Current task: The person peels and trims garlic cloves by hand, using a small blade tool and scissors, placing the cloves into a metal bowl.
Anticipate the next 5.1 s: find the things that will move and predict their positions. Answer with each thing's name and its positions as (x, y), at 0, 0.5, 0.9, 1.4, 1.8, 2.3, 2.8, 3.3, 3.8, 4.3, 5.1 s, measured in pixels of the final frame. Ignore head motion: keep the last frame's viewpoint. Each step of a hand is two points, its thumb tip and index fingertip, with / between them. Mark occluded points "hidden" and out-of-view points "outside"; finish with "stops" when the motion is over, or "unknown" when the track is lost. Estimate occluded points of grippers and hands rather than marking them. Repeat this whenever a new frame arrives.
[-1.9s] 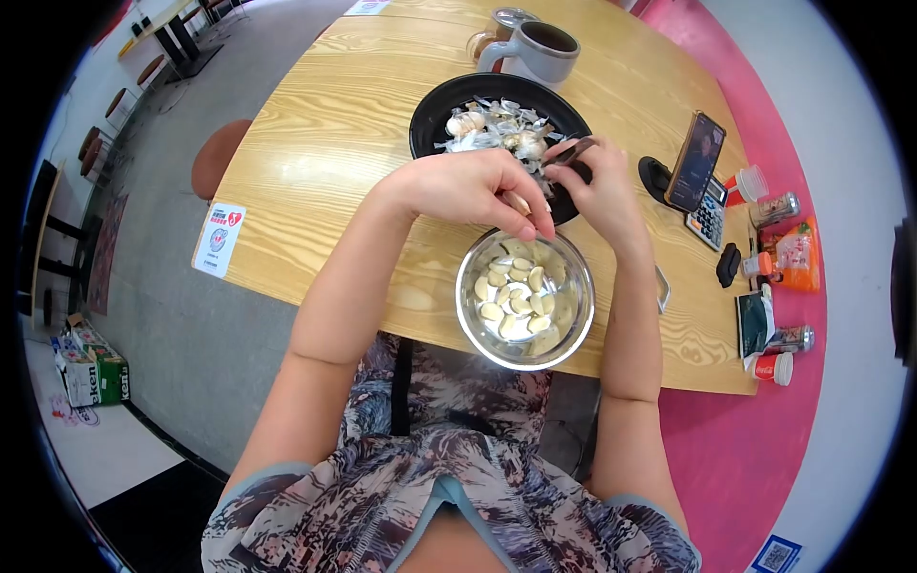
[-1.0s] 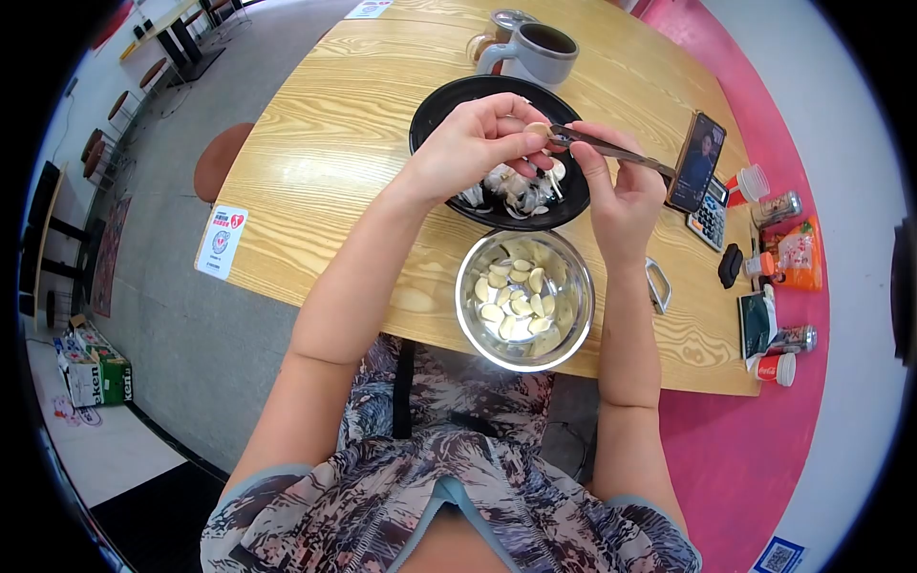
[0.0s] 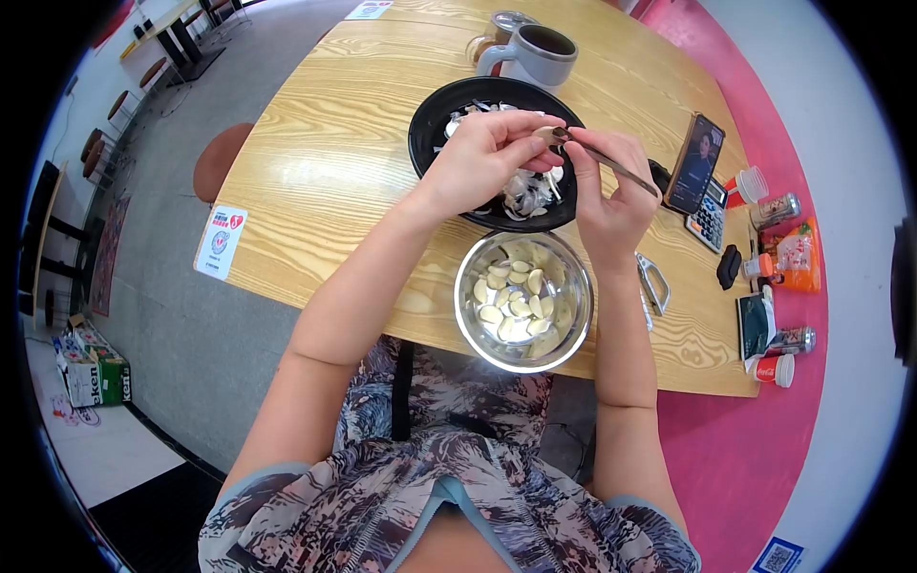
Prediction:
metal tweezer-like blade tool: (608, 162) (595, 164) (613, 159) (621, 145) (626, 146) (600, 147) (618, 161) (594, 164) (622, 149) (626, 150) (630, 147)
plump garlic clove: (546, 133) (543, 128) (493, 98) (543, 124) (550, 133) (541, 112) (549, 129) (496, 87) (542, 123) (552, 138) (555, 135)
left hand: (547, 138)/(563, 126) (534, 120)/(554, 112) (496, 90)/(507, 84) (542, 130)/(545, 119) (547, 140)/(549, 127) (532, 118)/(542, 103) (544, 136)/(550, 121) (490, 92)/(495, 84) (541, 132)/(545, 117) (542, 137)/(561, 128) (551, 151)/(566, 129)
right hand: (572, 147)/(581, 133) (559, 153)/(569, 140) (573, 152)/(581, 141) (591, 138)/(594, 125) (602, 135)/(599, 126) (560, 151)/(566, 140) (579, 146)/(587, 132) (556, 162)/(562, 147) (585, 141)/(593, 124) (595, 147)/(595, 134) (610, 137)/(603, 129)

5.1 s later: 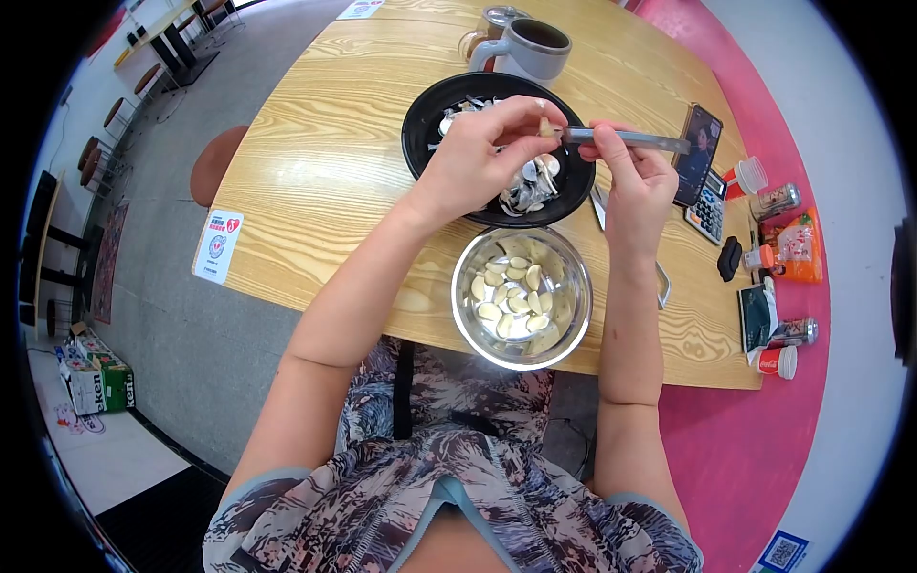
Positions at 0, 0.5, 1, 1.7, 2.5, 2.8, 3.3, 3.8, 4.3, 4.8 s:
metal tweezer-like blade tool: (626, 139) (563, 154) (617, 144) (555, 158) (621, 141) (609, 139) (626, 146) (613, 146) (618, 141) (619, 141)
plump garlic clove: (549, 129) (533, 107) (541, 130) (534, 108) (540, 121) (535, 106) (554, 118) (552, 135) (561, 130) (568, 130)
left hand: (545, 145)/(559, 122) (536, 123)/(547, 96) (538, 135)/(548, 109) (538, 122)/(541, 95) (539, 133)/(549, 107) (535, 121)/(545, 89) (537, 123)/(550, 108) (545, 147)/(551, 133) (540, 123)/(551, 110) (539, 123)/(545, 112)
right hand: (605, 130)/(598, 121) (543, 159)/(550, 147) (580, 137)/(583, 125) (541, 171)/(543, 161) (586, 134)/(590, 127) (577, 135)/(584, 123) (585, 137)/(596, 119) (562, 144)/(566, 132) (577, 138)/(577, 130) (580, 139)/(582, 130)

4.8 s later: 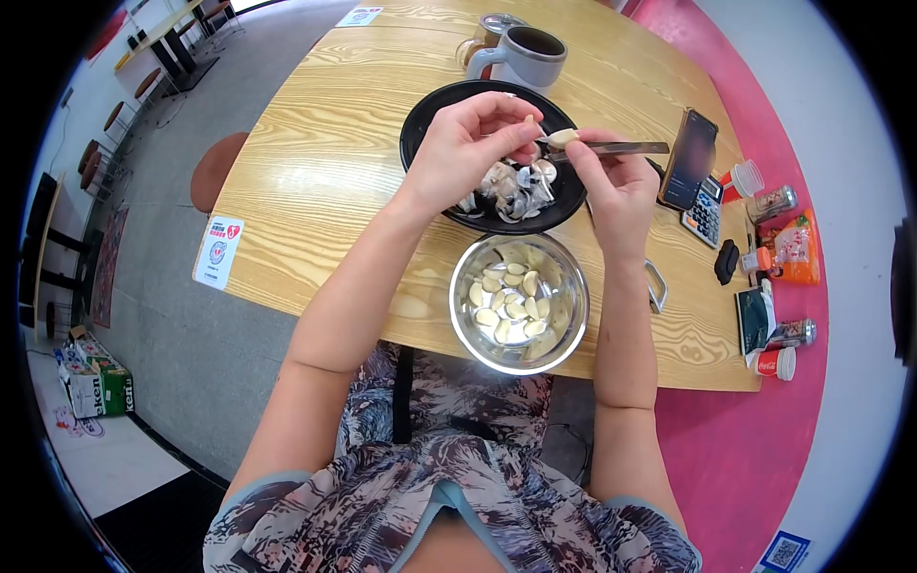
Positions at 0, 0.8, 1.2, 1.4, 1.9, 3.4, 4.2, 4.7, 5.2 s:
metal tweezer-like blade tool: (613, 148) (606, 150) (614, 152) (615, 156) (600, 164) (617, 149) (613, 156) (593, 158) (585, 171)
plump garlic clove: (563, 138) (551, 142) (540, 136) (542, 142) (507, 99) (529, 112) (538, 129) (519, 111) (522, 117)
left hand: (534, 131)/(541, 120) (547, 150)/(553, 142) (539, 139)/(545, 133) (541, 148)/(546, 139) (500, 105)/(514, 102) (523, 125)/(528, 112) (534, 130)/(544, 117) (513, 108)/(526, 98) (513, 109)/(522, 98)
right hand: (574, 147)/(576, 137) (560, 150)/(563, 139) (581, 147)/(587, 131) (577, 148)/(580, 134) (560, 161)/(562, 153) (587, 138)/(589, 127) (574, 143)/(578, 131) (548, 157)/(552, 148) (546, 157)/(557, 134)

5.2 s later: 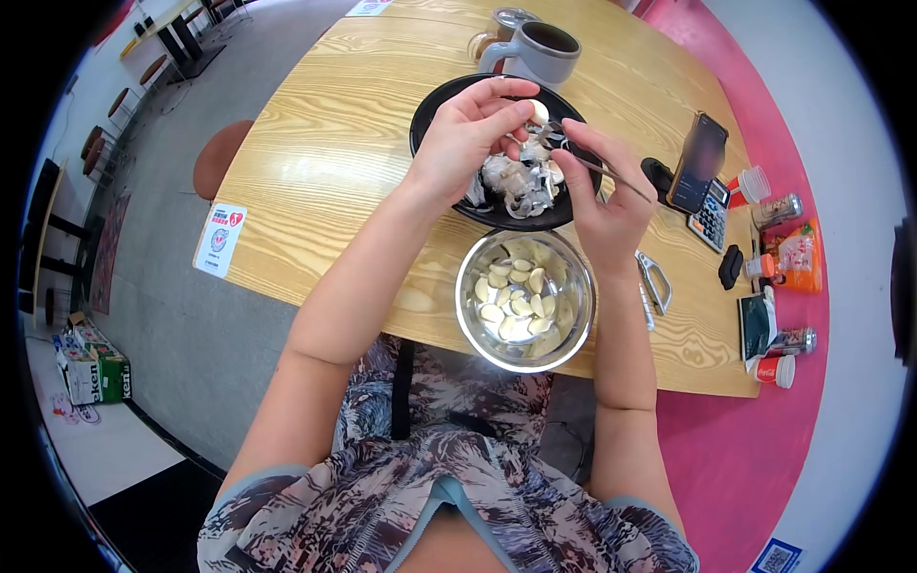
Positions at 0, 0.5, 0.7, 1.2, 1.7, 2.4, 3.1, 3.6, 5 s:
metal tweezer-like blade tool: (599, 169) (630, 147) (629, 150) (620, 129) (589, 158) (611, 148) (609, 158) (586, 177) (611, 162)
plump garlic clove: (537, 112) (565, 131) (564, 132) (564, 145) (560, 146) (550, 123) (565, 140) (526, 207) (526, 207)
thin garlic clove: hidden hidden hidden hidden hidden hidden hidden (514, 127) (547, 138)
left hand: (528, 103)/(537, 93) (550, 133)/(563, 133) (552, 135)/(563, 135) (553, 142)/(557, 141) (556, 152)/(555, 142) (533, 118)/(547, 121) (556, 152)/(565, 123) (521, 129)/(543, 108) (535, 118)/(545, 131)
right hand: (560, 153)/(573, 131) (606, 134)/(608, 125) (603, 136)/(604, 125) (594, 143)/(587, 132) (574, 159)/(581, 151) (583, 150)/(585, 153) (569, 153)/(572, 146) (559, 196)/(561, 200) (566, 156)/(581, 141)

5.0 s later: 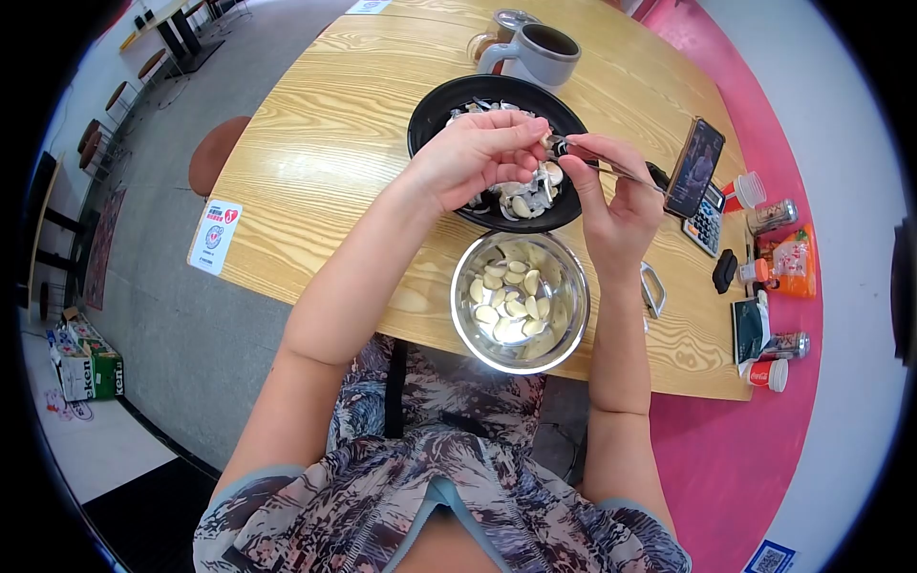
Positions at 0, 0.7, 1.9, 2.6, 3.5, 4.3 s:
metal tweezer-like blade tool: (609, 166) (622, 159) (577, 153) (607, 156) (646, 157) (618, 152)
thin garlic clove: (546, 140) (547, 150) (537, 125) (542, 134) (553, 167) (550, 148)
left hand: (534, 120)/(544, 133) (542, 131)/(546, 149) (537, 134)/(544, 118) (527, 120)/(538, 125) (551, 162)/(561, 161) (549, 153)/(553, 146)
right hand: (565, 159)/(580, 144) (587, 153)/(594, 141) (546, 169)/(562, 158) (573, 150)/(584, 139) (611, 145)/(619, 136) (579, 146)/(589, 136)

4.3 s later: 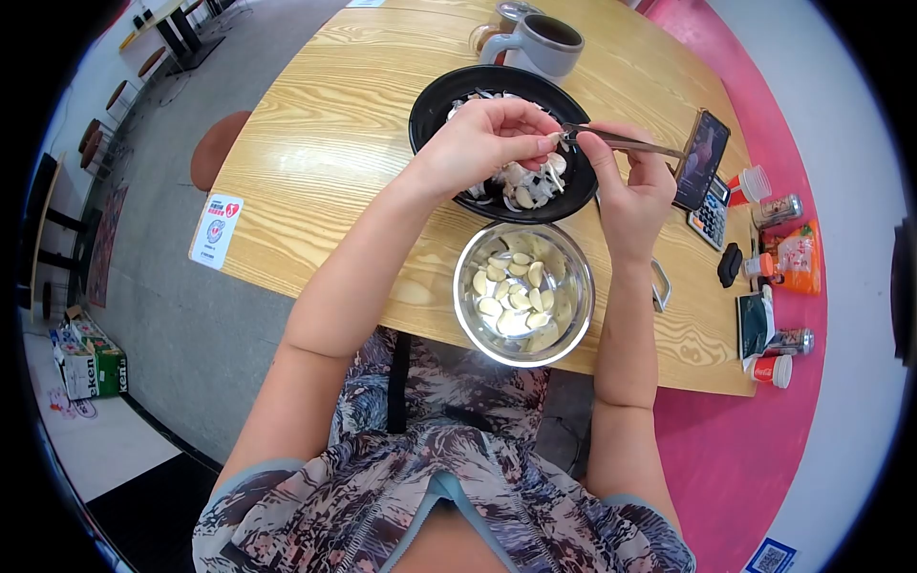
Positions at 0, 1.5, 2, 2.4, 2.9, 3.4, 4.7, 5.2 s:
thin garlic clove: (555, 138) (542, 121) (547, 127) (545, 121) (552, 127) (553, 130) stops
left hand: (553, 143)/(557, 136) (540, 130)/(543, 115) (547, 129)/(553, 119) (543, 124)/(552, 111) (548, 133)/(554, 116) (551, 132)/(558, 115) (551, 145)/(565, 127) (555, 139)/(565, 119)

